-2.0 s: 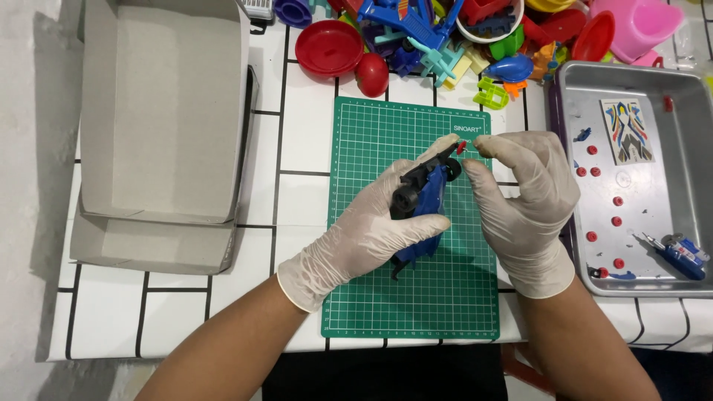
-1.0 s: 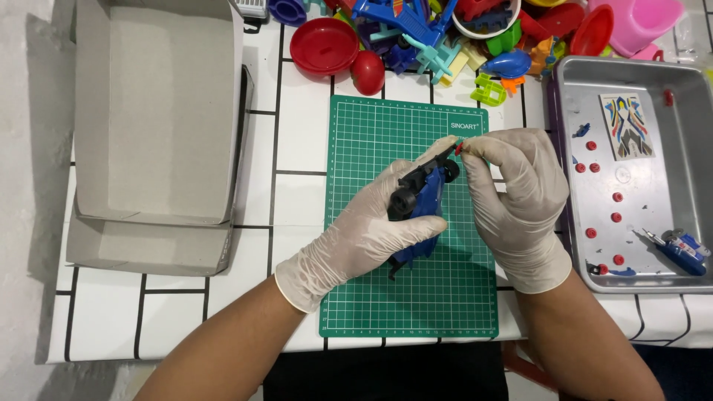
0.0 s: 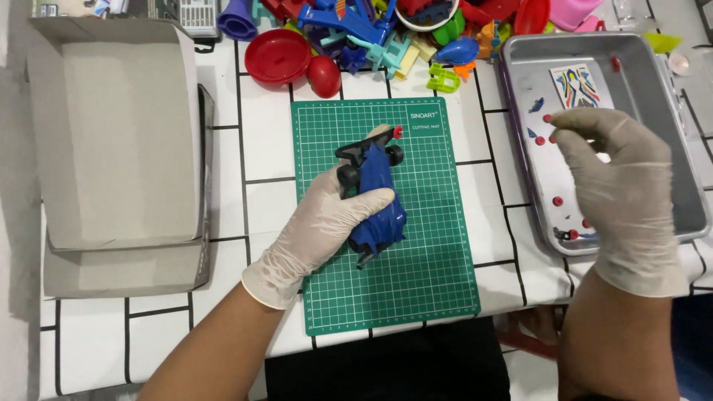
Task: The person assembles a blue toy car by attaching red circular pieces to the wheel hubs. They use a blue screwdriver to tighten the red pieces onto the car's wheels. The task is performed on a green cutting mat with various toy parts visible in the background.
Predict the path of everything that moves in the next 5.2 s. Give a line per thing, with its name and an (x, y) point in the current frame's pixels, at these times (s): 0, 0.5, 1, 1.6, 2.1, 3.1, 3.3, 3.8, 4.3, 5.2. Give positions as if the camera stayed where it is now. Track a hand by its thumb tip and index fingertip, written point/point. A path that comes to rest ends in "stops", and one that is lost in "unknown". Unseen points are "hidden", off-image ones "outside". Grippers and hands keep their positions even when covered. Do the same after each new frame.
blue toy car: (375, 197) (371, 193) (381, 213) (382, 249) (381, 248) (379, 237) (381, 235) (383, 236) stops
small red roller: (557, 202) (558, 200) (535, 197) (433, 184) (396, 185) (386, 170) stops
small red roller: (551, 139) (551, 139) (551, 139) (551, 139) (551, 139) (551, 139) (551, 139) (551, 139) (556, 148) (565, 166)
left hand: (391, 193)/(397, 163) (379, 180)/(366, 144) (396, 201)/(382, 165) (401, 244)/(405, 202) (399, 244)/(410, 201) (396, 230)/(402, 182) (400, 231)/(402, 179) (400, 227)/(396, 174) (400, 230)/(396, 173) (402, 233)/(402, 177)
right hand: (561, 134)/(553, 116) (566, 204)/(561, 202) (531, 205)/(550, 182) (435, 193)/(429, 170) (404, 193)/(394, 179) (480, 141)/(482, 124) (568, 116)/(574, 95) (574, 146)/(560, 138) (565, 133)/(559, 134) (570, 167)/(565, 158)

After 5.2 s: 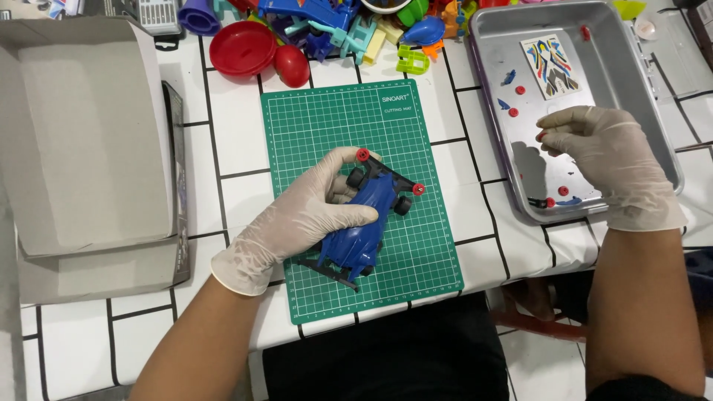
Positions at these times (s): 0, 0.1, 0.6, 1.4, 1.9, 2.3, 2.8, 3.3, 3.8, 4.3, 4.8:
small red roller: (362, 155) (362, 155) (364, 155) (365, 159) (366, 163) (364, 169) stops
small red roller: (540, 137) (541, 140) (542, 146) (542, 155) stops
left hand: (377, 212)/(376, 159) (377, 213)/(376, 160) (378, 212)/(376, 161) (378, 215)/(379, 167) (375, 224)/(378, 166) (370, 224)/(376, 174) stops
right hand: (545, 138)/(540, 130) (548, 142)/(542, 136) (552, 149)/(544, 149) (533, 138)/(529, 140) (454, 153)/(453, 143) (375, 170)/(374, 168) (372, 170)/(373, 168) (369, 169)/(369, 169) stops

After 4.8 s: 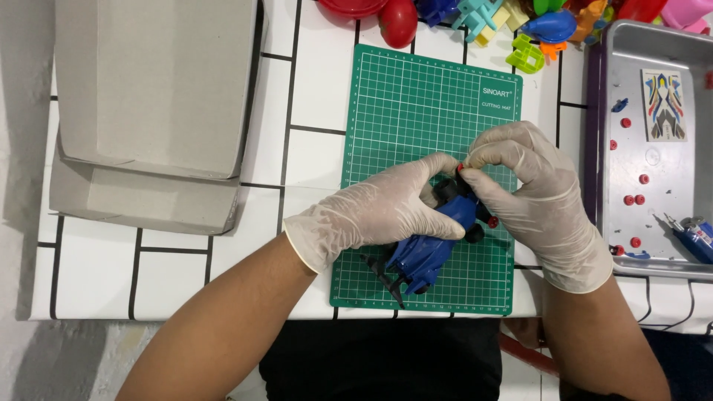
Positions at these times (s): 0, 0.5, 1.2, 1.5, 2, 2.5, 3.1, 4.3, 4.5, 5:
right hand: (464, 166)/(472, 164) (467, 168)/(472, 162) (469, 168)/(475, 165) (472, 166)/(477, 167) (468, 169)/(474, 167) (466, 170)/(473, 167) (464, 171)/(472, 167) (466, 180)/(477, 165) (470, 175)/(471, 168) (467, 170)/(469, 167)

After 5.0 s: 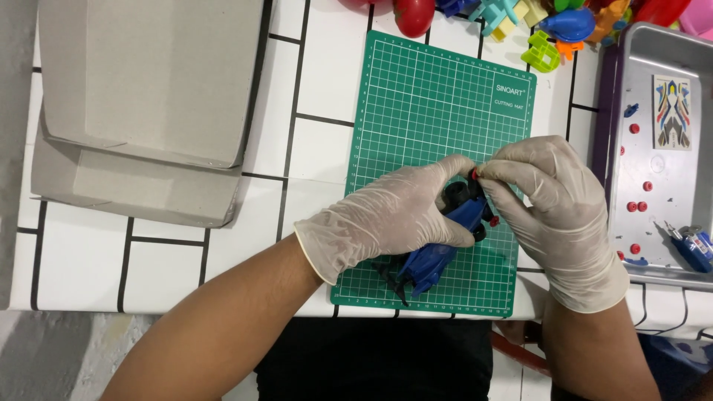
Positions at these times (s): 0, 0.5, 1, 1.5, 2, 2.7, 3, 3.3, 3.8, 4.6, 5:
blue toy car: (440, 237) (441, 237) (442, 238) (444, 239) (455, 214) (446, 125) (446, 113) (449, 113) (448, 124) (463, 129) (467, 128)
small red roller: (475, 174) (474, 171) (475, 172) (474, 171) (476, 139) (401, 68) (388, 58) (379, 70) (389, 71) (420, 59) (423, 58)
small red roller: (632, 206) (632, 206) (632, 206) (632, 206) (632, 206) (632, 206) (637, 209) (632, 214) (583, 197) (508, 201) (502, 200)
left hand: (478, 245)/(482, 187) (477, 244)/(481, 179) (479, 246)/(479, 182) (482, 245)/(484, 171) (487, 214)/(480, 167) (446, 113)/(441, 85) (437, 108)/(437, 88) (441, 110)/(445, 85) (454, 124)/(445, 102) (483, 137)/(465, 107) (485, 139)/(467, 108)
right hand: (483, 170)/(487, 166) (480, 168)/(488, 162) (487, 171)/(492, 165) (480, 172)/(487, 166) (643, 205)/(643, 188) (647, 253)/(643, 256) (645, 218)/(646, 202) (644, 222)/(636, 223) (584, 209)/(594, 187) (504, 208)/(512, 185) (502, 208)/(509, 184)

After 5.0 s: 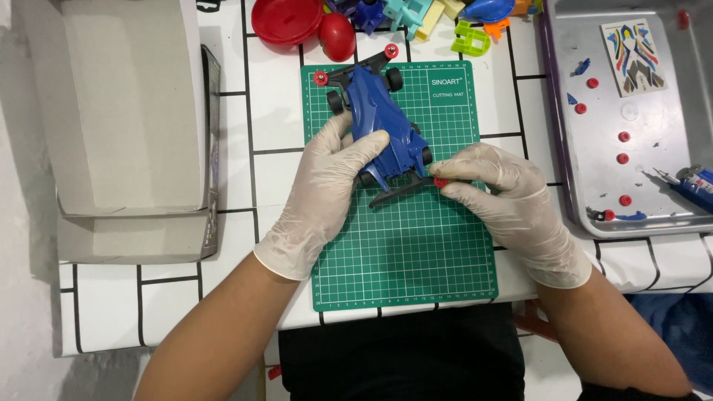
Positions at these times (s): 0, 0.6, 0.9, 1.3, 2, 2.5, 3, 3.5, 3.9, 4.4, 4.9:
blue toy car: (380, 126) (379, 124) (367, 115) (371, 116) (374, 117) (375, 117) (341, 102) (352, 108) (366, 114) stops
small red roller: (320, 78) (320, 74) (302, 72) (307, 73) (308, 71) (307, 69) (264, 63) (278, 66) (295, 68) stops
small red roller: (440, 182) (437, 181) (430, 165) (436, 169) (436, 172) (418, 176) (401, 180) (435, 162) (430, 167) stops
left hand: (391, 132)/(381, 107) (389, 130)/(380, 104) (379, 121)/(366, 96) (379, 123)/(370, 99) (385, 127)/(373, 98) (386, 127)/(371, 97) (345, 108)/(330, 85) (359, 111)/(345, 88) (375, 119)/(360, 94) (377, 123)/(361, 91) (378, 122)/(362, 88)
right hand: (439, 189)/(435, 166) (435, 189)/(432, 165) (439, 186)/(446, 165) (432, 179)/(433, 155) (433, 181)/(438, 163) (431, 179)/(433, 162) (403, 185)/(401, 170) (427, 168)/(431, 150) (425, 176)/(429, 152) (424, 172)/(429, 149) (423, 175)/(429, 145)

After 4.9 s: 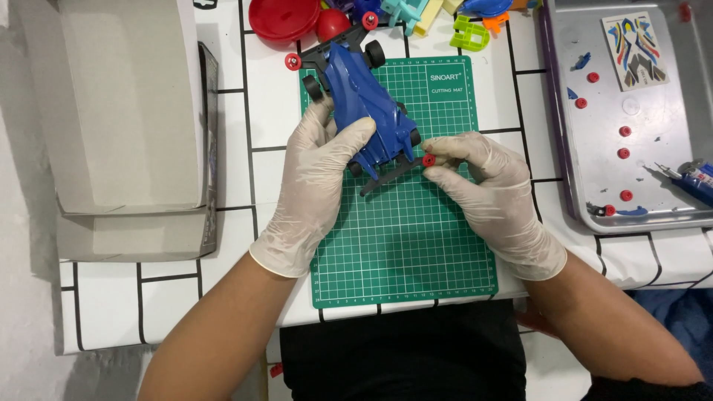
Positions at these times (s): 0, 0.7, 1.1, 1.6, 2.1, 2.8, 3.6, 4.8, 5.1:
blue toy car: (365, 107) (366, 110) (369, 110) (372, 115) (382, 113) (375, 113) (371, 109) stops
small red roller: (293, 61) (295, 62) (300, 67) (312, 72) (319, 66) (309, 68) (303, 68) (315, 57) (319, 56)
small red roller: (428, 160) (431, 161) (435, 160) (435, 163) (445, 165) (439, 162) (428, 153) (420, 158) (420, 159)
left hand: (376, 118)/(360, 85) (380, 120)/(362, 85) (367, 119)/(360, 88) (373, 122)/(377, 98) (391, 140)/(390, 99) (390, 138)/(385, 97) (385, 131)/(371, 91) (390, 138)/(369, 88) (392, 140)/(369, 88)
right hand: (422, 172)/(428, 142) (421, 173)/(429, 143) (618, 157)/(619, 143) (654, 184)/(643, 181) (652, 177)/(646, 179) (506, 136)/(523, 126) (445, 155)/(451, 151) (428, 157)/(434, 153) (427, 157)/(434, 155)

